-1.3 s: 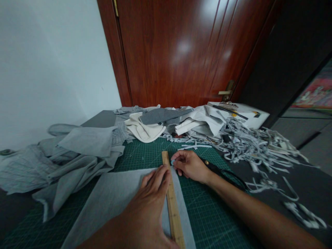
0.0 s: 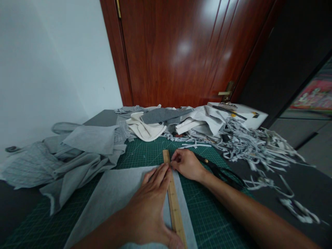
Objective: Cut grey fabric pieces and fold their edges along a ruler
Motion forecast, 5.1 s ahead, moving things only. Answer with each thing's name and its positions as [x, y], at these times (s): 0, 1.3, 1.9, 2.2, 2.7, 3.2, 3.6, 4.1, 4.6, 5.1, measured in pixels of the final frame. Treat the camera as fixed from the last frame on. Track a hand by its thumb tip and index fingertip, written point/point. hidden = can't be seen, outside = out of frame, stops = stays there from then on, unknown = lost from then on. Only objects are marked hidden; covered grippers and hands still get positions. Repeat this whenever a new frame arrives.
small pale blue tailor's chalk: [171, 164] [173, 174] [172, 173] [172, 162] [172, 165] hidden hidden hidden hidden hidden
left hand: outside/[174, 169] outside/[173, 171] outside/[180, 175] outside/[178, 173] outside/[179, 173] outside/[175, 176] stops
right hand: [173, 164]/[172, 163] [177, 174]/[174, 175] [178, 173]/[173, 172] [176, 160]/[172, 159] [175, 164]/[173, 161] [178, 177]/[175, 176] [187, 211]/[180, 207] [199, 244]/[194, 233] [195, 243]/[187, 230] [199, 231]/[188, 219]

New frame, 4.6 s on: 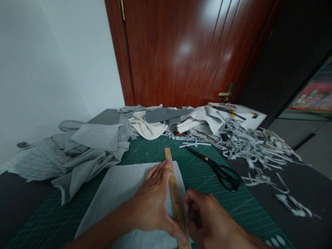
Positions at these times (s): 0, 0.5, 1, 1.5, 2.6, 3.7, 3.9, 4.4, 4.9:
wooden ruler: [175, 194] [175, 194] [175, 194] [175, 194] [175, 194] [205, 179] [206, 175] [199, 177] [196, 175]
light grey fabric square: [140, 201] [140, 201] [140, 201] [140, 201] [140, 201] [144, 211] [144, 208] [147, 198] [144, 197]
small pale blue tailor's chalk: hidden hidden hidden [180, 186] [184, 159] hidden hidden hidden hidden
left hand: [185, 242]/[178, 168] [185, 242]/[178, 170] [184, 241]/[177, 168] [183, 237]/[177, 172] [183, 242]/[177, 171] outside/[176, 198] [160, 201]/[150, 171] [163, 182]/[165, 161] [164, 199]/[170, 167]
right hand: [195, 231]/[188, 219] [198, 221]/[189, 210] [203, 222]/[191, 209] [191, 202]/[178, 191] [182, 153]/[184, 160] [190, 154]/[193, 163] [193, 149]/[197, 157] [188, 151]/[191, 158] [185, 147]/[187, 154]

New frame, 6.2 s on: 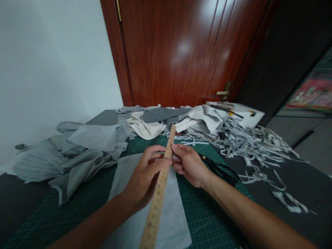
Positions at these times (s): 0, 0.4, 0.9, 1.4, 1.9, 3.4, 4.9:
wooden ruler: [163, 176] [161, 186] [165, 187] [165, 187] [170, 188] stops
left hand: [164, 168]/[172, 166] [156, 182]/[167, 180] [166, 208]/[175, 169] [167, 230]/[173, 168] [177, 228]/[174, 167] [177, 229]/[174, 166] [181, 230]/[175, 166]
right hand: [169, 143]/[174, 152] [181, 156]/[183, 158] [173, 177]/[172, 165] [174, 198]/[169, 163] [176, 201]/[170, 163] [178, 207]/[171, 163] [178, 207]/[171, 163]

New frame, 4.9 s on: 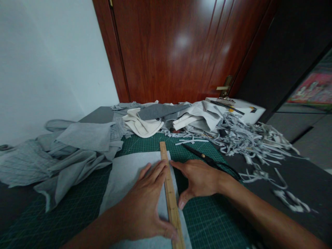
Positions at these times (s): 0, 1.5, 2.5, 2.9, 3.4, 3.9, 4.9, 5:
right hand: [176, 211]/[169, 162] [182, 221]/[181, 214] [198, 244]/[189, 244] [194, 241]/[186, 242] [189, 237]/[183, 232] [180, 221]/[177, 211] [182, 211]/[176, 205] [179, 203]/[174, 197]

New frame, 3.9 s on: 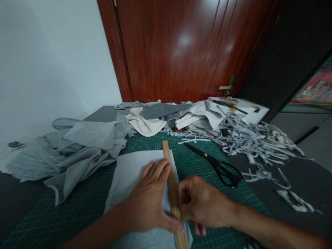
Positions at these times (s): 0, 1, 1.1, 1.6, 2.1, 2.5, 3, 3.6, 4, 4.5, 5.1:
small pale blue tailor's chalk: hidden hidden hidden hidden [175, 160] [172, 163] [172, 147] [171, 153] [171, 154] [172, 155] [173, 157]
right hand: [183, 217]/[180, 208] [185, 207]/[179, 201] [182, 200]/[177, 194] [174, 172]/[174, 169] [175, 159]/[175, 156] [172, 163]/[172, 160] [166, 143]/[167, 143] [170, 150]/[169, 150] [174, 167]/[174, 167] [184, 211]/[183, 209] [175, 155]/[174, 153]

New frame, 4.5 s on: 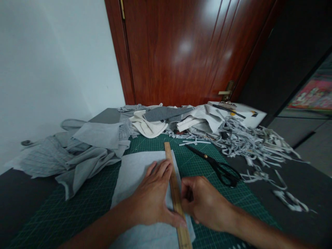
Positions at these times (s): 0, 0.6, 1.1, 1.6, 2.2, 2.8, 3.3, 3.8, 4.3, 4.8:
wooden ruler: [175, 189] [175, 189] [175, 189] [175, 189] [164, 195] [150, 192] [134, 185] [131, 188] [131, 184] [121, 189]
light grey fabric square: [149, 192] [149, 192] [149, 192] [149, 192] [149, 192] [149, 192] [145, 200] [144, 203] [147, 202] [141, 207]
small pale blue tailor's chalk: [174, 155] [175, 157] [172, 152] [178, 142] [189, 150] [188, 155] hidden hidden hidden hidden
left hand: [185, 226]/[176, 166] [187, 226]/[179, 165] [187, 225]/[177, 164] [186, 225]/[178, 166] [172, 187]/[172, 170] [159, 181]/[161, 180] [145, 166]/[142, 172] [145, 174]/[142, 181] [150, 159]/[145, 180] [143, 169]/[137, 187]
right hand: [186, 208]/[185, 205] [177, 156]/[176, 153] [170, 153]/[170, 152] [178, 143]/[176, 142] [189, 151]/[187, 148] [185, 157]/[187, 165] [168, 243]/outside [177, 153]/[177, 161] [171, 165]/[176, 170] [180, 158]/[180, 165]

